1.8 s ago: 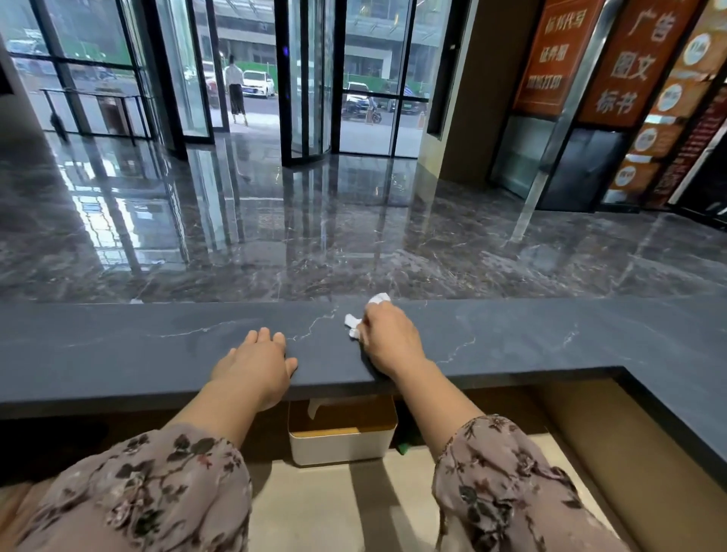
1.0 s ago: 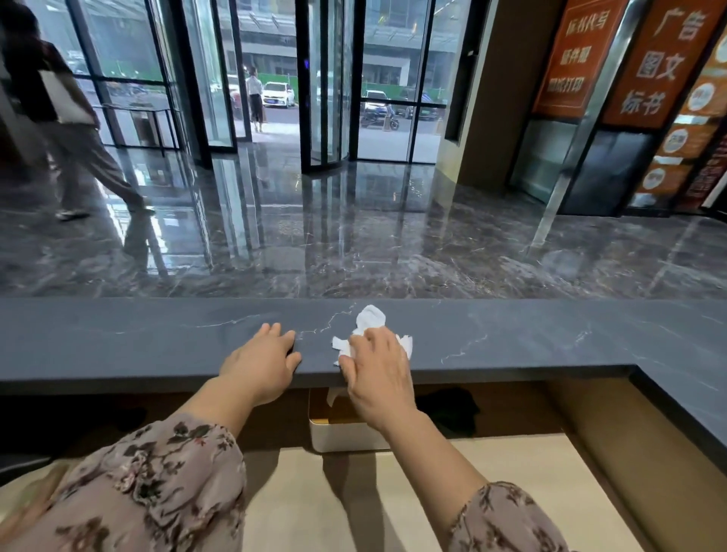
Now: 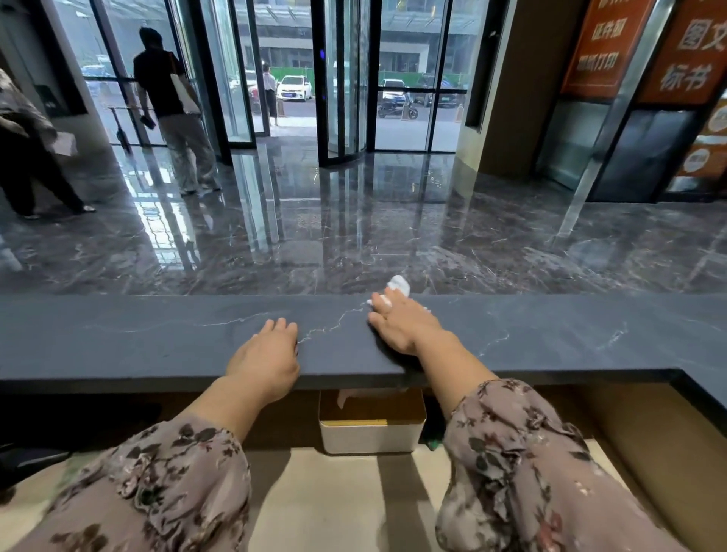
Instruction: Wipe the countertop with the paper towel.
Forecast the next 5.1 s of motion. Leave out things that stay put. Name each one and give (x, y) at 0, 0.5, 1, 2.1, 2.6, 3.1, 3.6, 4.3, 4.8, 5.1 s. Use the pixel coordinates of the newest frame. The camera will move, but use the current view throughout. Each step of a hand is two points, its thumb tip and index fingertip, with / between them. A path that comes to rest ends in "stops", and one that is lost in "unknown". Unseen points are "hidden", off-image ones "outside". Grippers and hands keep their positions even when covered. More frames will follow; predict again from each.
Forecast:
crumpled white paper towel: (396, 291) (409, 320) (454, 326) (516, 302) (473, 300) (569, 292) (551, 326) (652, 342) (638, 375) (539, 376)
left hand: (292, 342)/(295, 328) (301, 354)/(306, 328) (376, 349)/(373, 337) (405, 354)/(396, 354) (406, 354)/(397, 349) (459, 355)/(446, 356) (455, 355)/(444, 349) (454, 356)/(446, 336) (454, 355)/(445, 336) (448, 355)/(447, 333)
right hand: (373, 311)/(374, 297) (373, 341)/(381, 331) (430, 357)/(427, 332) (500, 324)/(497, 317) (440, 321)/(445, 317) (551, 312)/(546, 308) (523, 355)/(521, 351) (658, 373)/(636, 349) (612, 383)/(606, 383) (521, 380)/(519, 386)

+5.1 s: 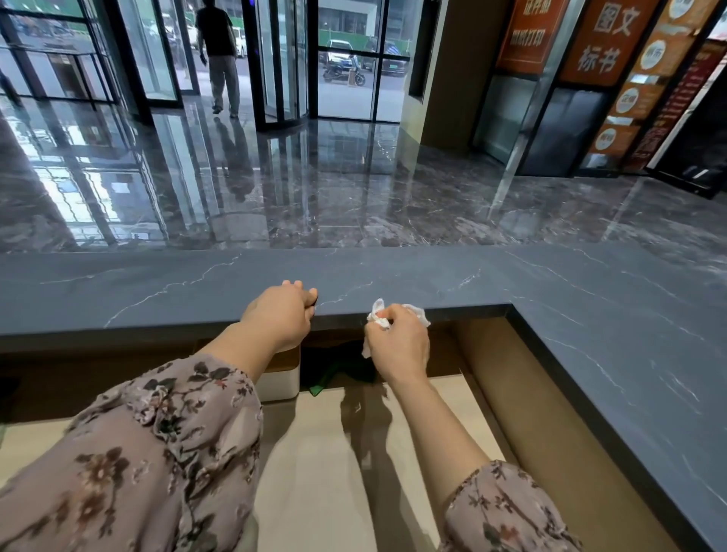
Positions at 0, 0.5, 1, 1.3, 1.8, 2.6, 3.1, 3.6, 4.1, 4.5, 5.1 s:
crumpled white paper towel: (390, 316) (358, 321) (197, 328) (176, 329) (351, 311) (337, 320) (440, 314) (532, 289) (525, 294) (521, 280) (526, 286)
left hand: (309, 303)/(315, 283) (217, 326)/(244, 284) (132, 347)/(167, 289) (133, 349)/(174, 310) (248, 324)/(276, 279) (284, 325)/(297, 301) (367, 317)/(385, 289) (444, 309)/(461, 284) (465, 300)/(469, 298) (462, 304)/(471, 289) (466, 308)/(472, 290)
right hand: (374, 321)/(373, 327) (360, 316)/(357, 331) (194, 325)/(200, 333) (174, 329)/(177, 337) (374, 288)/(380, 299) (366, 318)/(360, 313) (473, 311)/(468, 311) (527, 306)/(547, 335) (543, 312)/(529, 310) (546, 303)/(536, 303) (519, 308)/(515, 291)

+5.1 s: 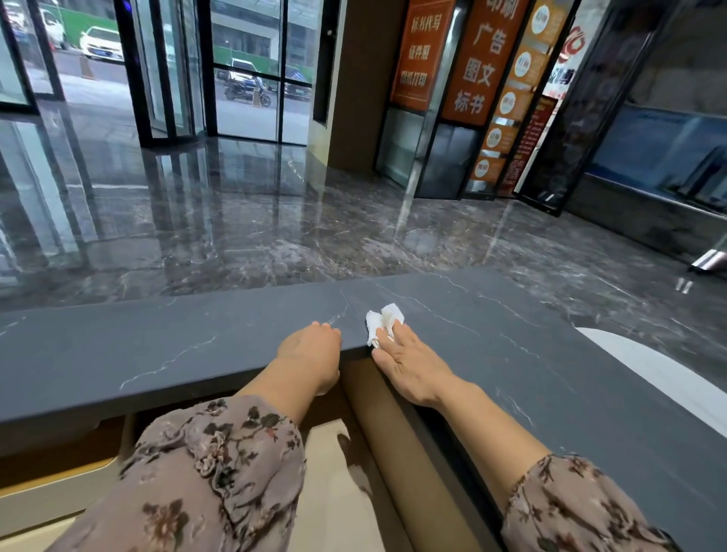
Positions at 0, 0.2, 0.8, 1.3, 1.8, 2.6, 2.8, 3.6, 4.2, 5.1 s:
crumpled white paper towel: (384, 323) (384, 324) (445, 312) (500, 305) (414, 308) (410, 291) (397, 293) (402, 279) (460, 281) (499, 297)
left hand: (323, 355)/(332, 332) (323, 356)/(333, 329) (374, 338)/(354, 333) (420, 347)/(392, 339) (416, 349)/(387, 342) (418, 349)/(387, 333) (418, 350)/(389, 332) (422, 351)/(393, 340) (425, 350)/(392, 338) (426, 349)/(398, 343)
right hand: (376, 349)/(376, 328) (376, 348)/(377, 329) (445, 332)/(442, 314) (485, 320)/(484, 314) (421, 323)/(410, 312) (399, 306)/(392, 311) (393, 309)/(384, 317) (394, 294)/(394, 299) (459, 294)/(452, 292) (502, 318)/(492, 308)

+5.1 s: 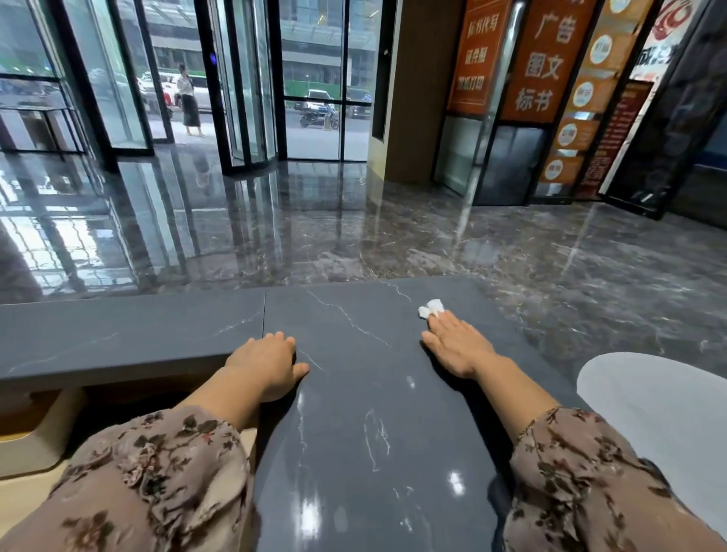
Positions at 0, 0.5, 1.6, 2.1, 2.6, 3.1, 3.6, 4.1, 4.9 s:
crumpled white paper towel: (432, 308) (386, 302) (456, 281) (406, 335) (523, 352) (390, 396) (537, 394) (429, 437) (446, 468)
left hand: (308, 360)/(290, 352) (389, 377)/(359, 335) (386, 381)/(357, 334) (389, 379)/(357, 345) (372, 440)/(350, 378) (394, 506)/(351, 471) (395, 508)/(354, 461) (398, 512)/(354, 478) (400, 511)/(356, 467)
right hand: (427, 333)/(429, 321) (374, 323)/(379, 317) (450, 295)/(450, 285) (397, 363)/(402, 360) (513, 378)/(516, 368) (390, 440)/(394, 412) (517, 426)/(522, 399) (430, 493)/(428, 451) (426, 529)/(433, 487)

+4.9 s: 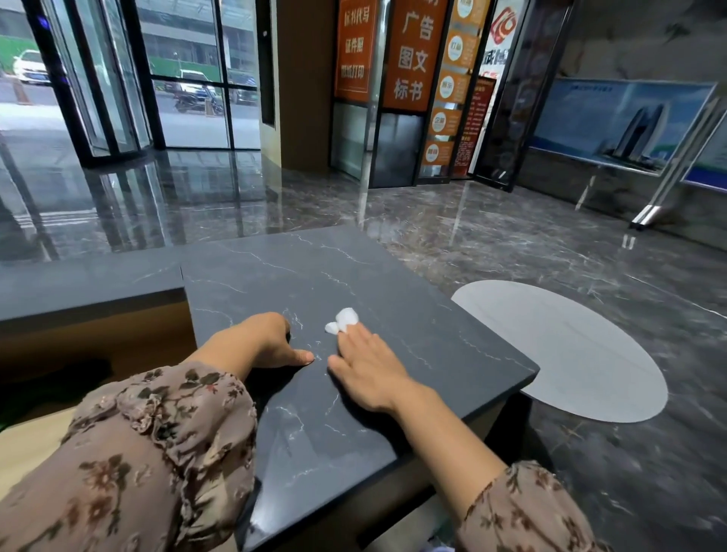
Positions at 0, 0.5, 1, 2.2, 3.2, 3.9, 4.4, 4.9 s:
crumpled white paper towel: (343, 321) (449, 305) (384, 330) (379, 366) (405, 388) (260, 454) (370, 356) (217, 391)
left hand: (316, 354)/(283, 344) (314, 353)/(283, 338) (326, 360)/(290, 351) (333, 362)/(297, 353) (313, 409)/(283, 415) (235, 447)/(234, 454) (200, 431)/(225, 421) (190, 419)/(210, 417)
right hand: (333, 354)/(337, 340) (444, 326)/(444, 321) (374, 360)/(377, 339) (382, 406)/(378, 375) (408, 431)/(403, 387) (234, 535)/(255, 456) (359, 389)/(361, 363) (184, 445)/(202, 412)

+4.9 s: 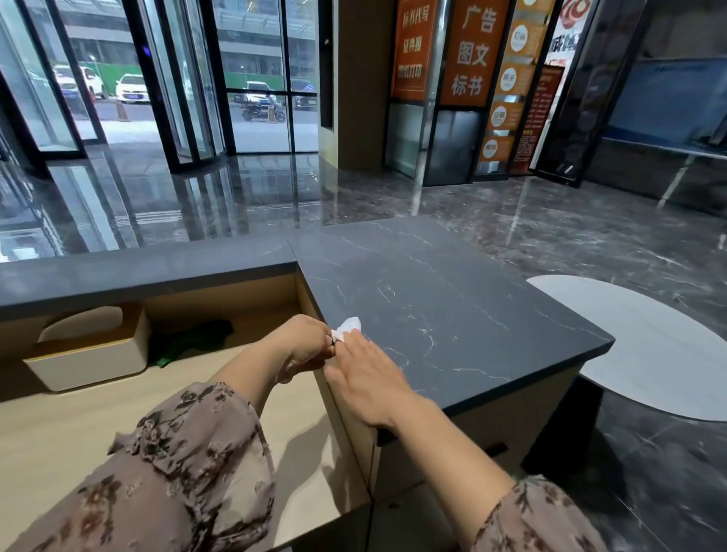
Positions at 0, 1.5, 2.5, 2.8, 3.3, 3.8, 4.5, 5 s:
crumpled white paper towel: (346, 329) (408, 275) (402, 261) (303, 276) (328, 271) (384, 250) (324, 257) (340, 248)
left hand: (325, 349)/(338, 351) (300, 282)/(320, 297) (292, 268)/(319, 288) (275, 267)/(311, 292) (287, 254)/(320, 273) (282, 251)/(311, 280) (282, 242)/(304, 264) (265, 254)/(288, 279)
right hand: (329, 362)/(333, 345) (399, 294)/(402, 285) (387, 277)/(395, 270) (293, 298)/(295, 293) (334, 281)/(329, 268) (384, 258)/(383, 265) (335, 263)/(334, 259) (352, 250)/(351, 246)

